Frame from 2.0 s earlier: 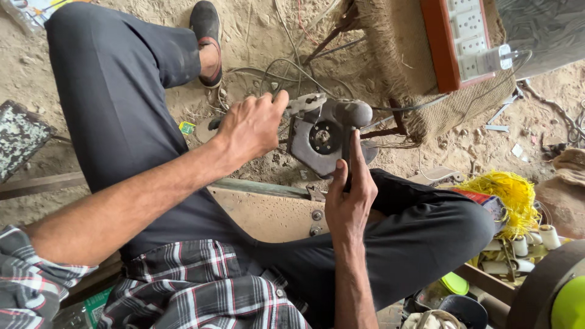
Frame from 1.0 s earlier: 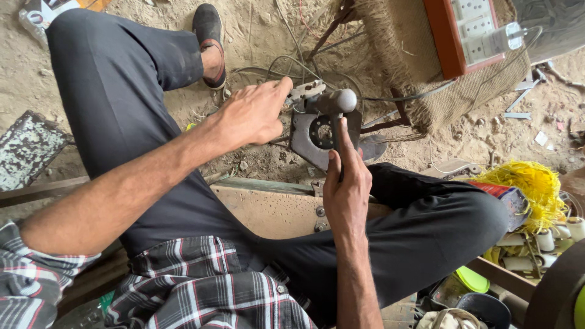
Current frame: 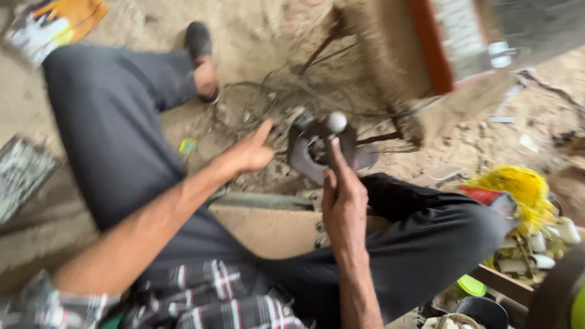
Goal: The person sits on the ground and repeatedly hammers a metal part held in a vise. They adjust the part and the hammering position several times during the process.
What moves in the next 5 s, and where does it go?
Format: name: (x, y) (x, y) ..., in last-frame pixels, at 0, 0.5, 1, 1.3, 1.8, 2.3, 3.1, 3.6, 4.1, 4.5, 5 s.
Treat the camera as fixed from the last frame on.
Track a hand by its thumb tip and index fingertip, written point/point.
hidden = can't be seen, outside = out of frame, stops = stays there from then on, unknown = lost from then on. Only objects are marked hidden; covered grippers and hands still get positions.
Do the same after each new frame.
metal hammer: (333, 135) (323, 120) (342, 127) (361, 130) (361, 132) (370, 137) (344, 127) (345, 127) (348, 132) (346, 131) (323, 134)
black-handled pliers: (277, 128) (268, 122) (281, 115) (279, 111) (291, 126) (291, 127) (286, 128) (285, 129) (287, 130) (276, 130) (283, 141)
caster wheel with square metal plate: (306, 124) (290, 121) (308, 113) (307, 111) (314, 118) (312, 117) (309, 119) (308, 119) (309, 118) (302, 115) (305, 128)
left hand: (267, 150)/(273, 122) (262, 143)/(264, 147) (268, 139)/(269, 133) (264, 129)/(263, 121) (268, 122)/(275, 118) (266, 126)/(272, 125) (266, 126)/(271, 125) (265, 126)/(270, 124) (264, 128)/(271, 125) (274, 153)/(279, 147) (287, 158)/(283, 151)
right hand: (326, 170)/(334, 137) (325, 162)/(334, 125) (339, 160)/(350, 127) (349, 160)/(367, 132) (350, 161)/(365, 133) (353, 166)/(370, 139) (344, 161)/(357, 131) (345, 159)/(360, 132) (343, 162)/(358, 133) (339, 161)/(354, 133) (322, 165)/(328, 135)

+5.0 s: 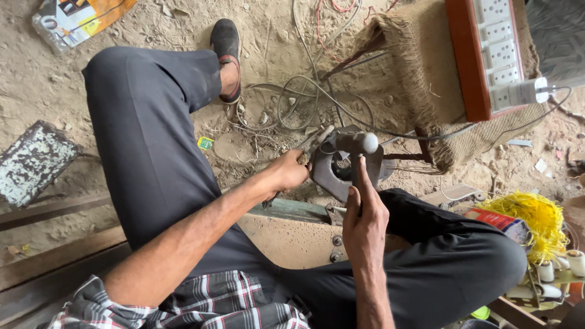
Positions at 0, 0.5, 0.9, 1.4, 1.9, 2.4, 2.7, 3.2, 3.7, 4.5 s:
metal hammer: (357, 154) (354, 155) (357, 153) (379, 156) (402, 153) (423, 158) (422, 158) (384, 157) (360, 158) (376, 150)
black-handled pliers: (307, 152) (303, 150) (307, 148) (312, 151) (310, 143) (312, 139) (308, 146) (305, 151) (296, 145) (297, 147)
caster wheel with square metal plate: (330, 141) (327, 142) (329, 142) (342, 145) (344, 133) (350, 134) (345, 145) (335, 151) (323, 143) (328, 146)
left hand: (311, 170)/(305, 161) (290, 169)/(293, 153) (295, 173)/(296, 161) (298, 171)/(297, 150) (299, 161)/(304, 146) (302, 148)/(312, 145) (295, 150)/(307, 144) (297, 151)/(302, 146) (284, 165)/(297, 146) (285, 166)/(288, 140)
right hand: (354, 187)/(362, 157) (352, 187)/(360, 156) (354, 185)/(363, 154) (370, 185)/(387, 159) (386, 184)/(408, 157) (406, 188)/(430, 163) (404, 188)/(427, 162) (374, 195)/(387, 163) (355, 197)/(364, 163) (365, 180)/(381, 151)

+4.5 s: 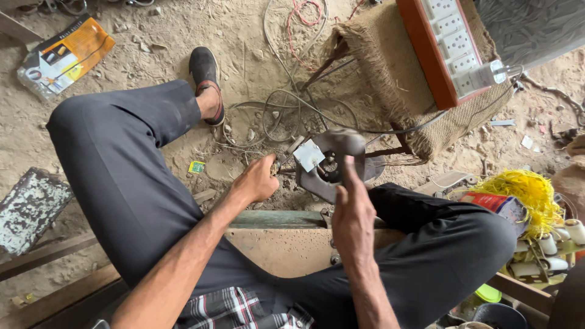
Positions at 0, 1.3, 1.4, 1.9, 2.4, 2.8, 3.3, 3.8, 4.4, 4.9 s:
metal hammer: (345, 154) (315, 156) (317, 156) (315, 157) (348, 153) (352, 149) (336, 157) (338, 171) (338, 182) (339, 183)
black-handled pliers: (279, 160) (284, 149) (287, 149) (290, 148) (290, 147) (275, 147) (245, 124) (271, 135) (279, 42) (263, 80)
caster wheel with square metal plate: (309, 155) (305, 132) (307, 133) (310, 136) (314, 140) (306, 133) (282, 93) (286, 90) outside outside
left hand: (269, 180)/(269, 155) (277, 171)/(274, 154) (279, 170)/(277, 153) (283, 173)/(276, 150) (284, 170)/(277, 148) (284, 168)/(283, 161) (246, 146)/(256, 129) (280, 137)/(273, 136) (285, 32)/(289, 38) (268, 80)/(276, 80)
right hand: (339, 184)/(348, 154) (326, 191)/(326, 160) (327, 190)/(329, 160) (325, 190)/(326, 160) (341, 187)/(354, 157) (344, 186)/(357, 154) (333, 200)/(336, 164) (335, 211)/(341, 176) (338, 220)/(345, 187) (336, 223)/(345, 183)

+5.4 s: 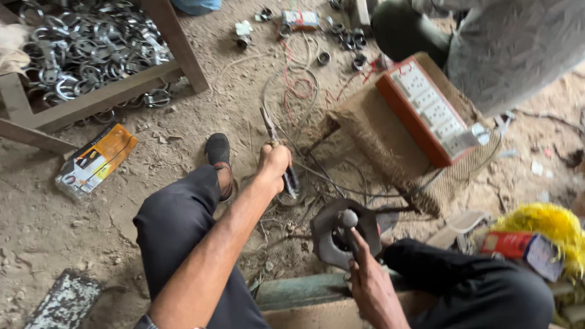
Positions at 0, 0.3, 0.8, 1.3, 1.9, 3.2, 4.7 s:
metal hammer: (348, 228) (343, 223) (338, 217) (345, 228) (366, 243) (378, 247) (378, 247)
black-handled pliers: (277, 146) (281, 144) (276, 146) (274, 143) (276, 145) (340, 312) hidden
left hand: (287, 157)/(287, 146) (289, 151)/(291, 139) (285, 154)/(282, 142) (286, 153)/(282, 139) (286, 153)/(286, 143) (315, 206)/(322, 195) (298, 162)/(301, 150)
right hand: (351, 264)/(355, 228) (343, 254)/(349, 220) (341, 248)/(346, 215) (350, 252)/(375, 217) (365, 249)/(381, 222) outside/(333, 316) (348, 208)/(346, 208)

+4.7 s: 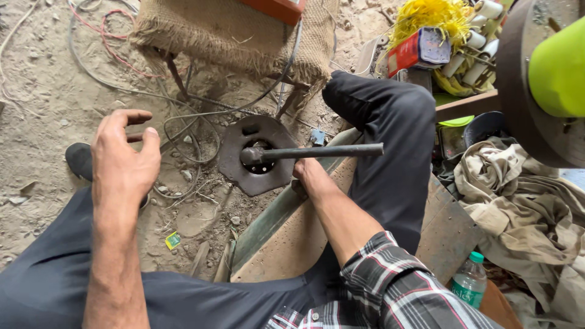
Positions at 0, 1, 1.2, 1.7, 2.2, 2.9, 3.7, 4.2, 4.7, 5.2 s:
black-handled pliers: hidden hidden hidden hidden hidden (303, 131) (314, 116) (324, 102) (348, 91) (287, 116)
caster wheel with square metal plate: (318, 137) (318, 137) (318, 137) (318, 137) (318, 137) (292, 124) (296, 114) (299, 105) (297, 90) (240, 108)
left hand: (150, 127)/(145, 111) (163, 109)/(168, 96) (164, 112)/(171, 101) (165, 109)/(172, 98) (167, 111)/(173, 101) (153, 118)/(160, 106) (152, 121)/(159, 105) (153, 120)/(159, 105) (150, 119)/(159, 106) (150, 116)/(157, 102)
right hand: (268, 125)/(267, 126) (290, 141)/(286, 143) (290, 141)/(286, 142) (300, 147)/(295, 149) (304, 144)/(298, 147) (305, 141)/(312, 123) (261, 142)/(249, 122) (339, 119)/(321, 92) (384, 106)/(343, 67) (322, 136)/(287, 96)

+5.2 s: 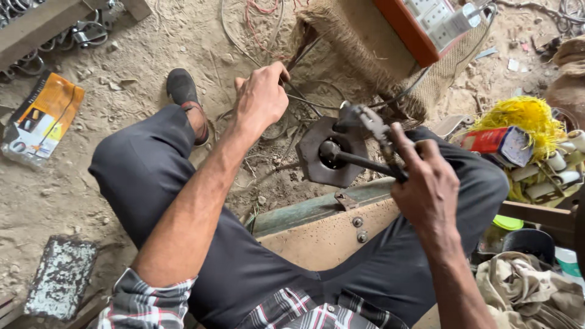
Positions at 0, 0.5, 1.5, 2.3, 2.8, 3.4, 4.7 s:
metal hammer: (361, 162) (361, 162) (361, 162) (347, 161) (328, 151) (331, 150) (366, 139)
black-handled pliers: (386, 142) (376, 151) (302, 155) (279, 157) (284, 159) (268, 163) (278, 159)
caster wheel with square metal plate: (348, 116) (344, 121) (303, 115) (302, 138) (310, 145) (307, 147) (319, 147)
left hand: (276, 85)/(286, 78) (276, 83)/(287, 76) (313, 170)/(300, 177) (259, 160)/(255, 155) (264, 163)/(262, 154) (256, 170)/(260, 161) (260, 163)/(266, 162)
right hand: (403, 173)/(397, 126) (389, 185)/(387, 136) (267, 204)/(312, 164) (352, 173)/(362, 168) (337, 169)/(340, 146) (336, 169)/(339, 142) (370, 163)/(377, 139)

